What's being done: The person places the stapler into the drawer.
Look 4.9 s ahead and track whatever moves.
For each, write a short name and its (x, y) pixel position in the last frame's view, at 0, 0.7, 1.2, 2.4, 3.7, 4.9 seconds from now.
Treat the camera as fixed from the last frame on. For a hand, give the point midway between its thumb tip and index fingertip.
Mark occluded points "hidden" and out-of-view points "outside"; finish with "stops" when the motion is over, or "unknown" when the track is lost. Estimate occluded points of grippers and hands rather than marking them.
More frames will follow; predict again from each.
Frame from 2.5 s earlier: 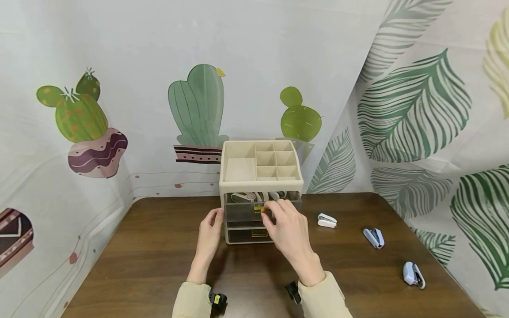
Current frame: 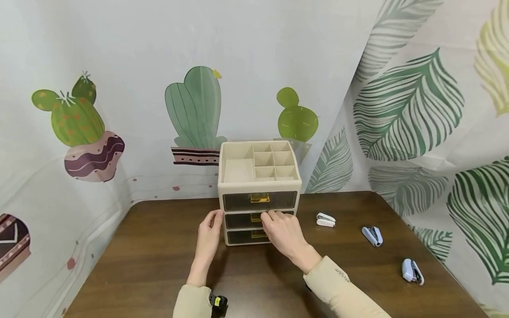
smoky transparent drawer with gold handle: (258, 220) (259, 224) (261, 231) (262, 245) stops
right hand: (268, 221) (270, 228) (272, 239) (273, 262) (357, 221) (412, 261)

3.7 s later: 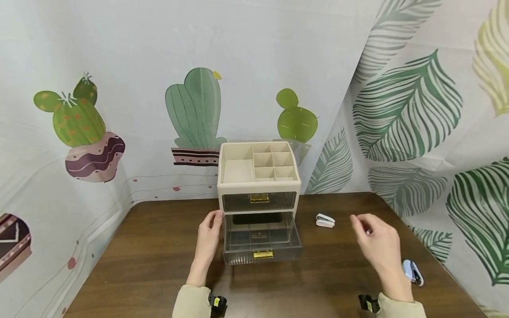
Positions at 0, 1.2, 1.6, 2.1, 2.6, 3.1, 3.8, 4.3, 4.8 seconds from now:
light blue mini stapler: (413, 272) (407, 273) (407, 271) (407, 271) (400, 254) (381, 235) (354, 222) (326, 213) (276, 215)
right hand: (356, 221) (412, 262) (408, 266) (407, 269) (400, 250) (381, 230) (350, 219) (321, 211) (270, 214)

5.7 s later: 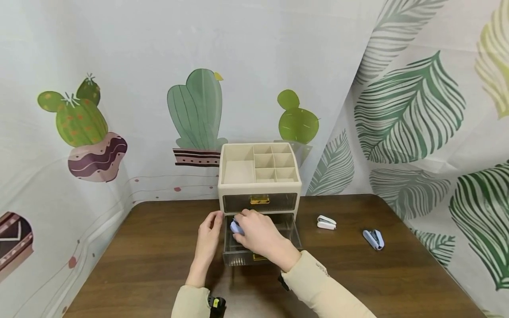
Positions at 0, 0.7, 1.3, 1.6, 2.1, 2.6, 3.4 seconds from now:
right hand: (236, 229) (234, 237) (233, 239) (232, 239) (231, 232) (259, 224) (341, 210)

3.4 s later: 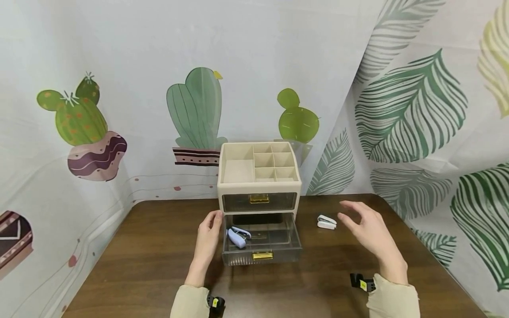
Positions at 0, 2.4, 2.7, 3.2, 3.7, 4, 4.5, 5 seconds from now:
light blue mini stapler: hidden hidden (374, 236) (371, 227) (361, 216) (352, 211) (343, 207) (328, 208)

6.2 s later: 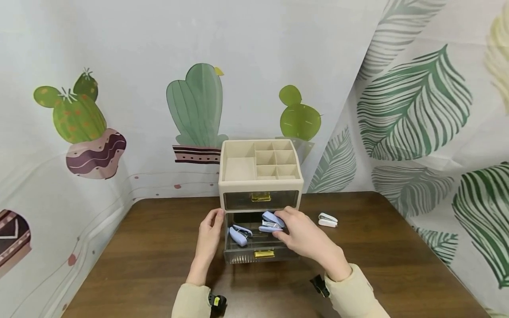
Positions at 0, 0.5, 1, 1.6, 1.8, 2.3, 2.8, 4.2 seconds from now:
light blue mini stapler: (271, 223) (264, 227) (261, 229) stops
right hand: (275, 225) (269, 232) (268, 235) (261, 232) (260, 226) (292, 215) (324, 204) (320, 218)

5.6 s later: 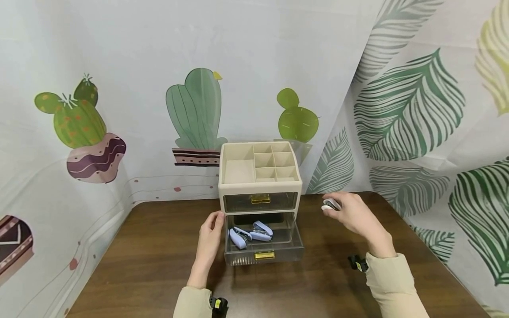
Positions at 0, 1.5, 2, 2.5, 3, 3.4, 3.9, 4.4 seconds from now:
white mini stapler: (331, 206) (278, 235) (276, 240) stops
right hand: (326, 206) (271, 238) (272, 246) (270, 244) (263, 235) (264, 234) (268, 254) (265, 263)

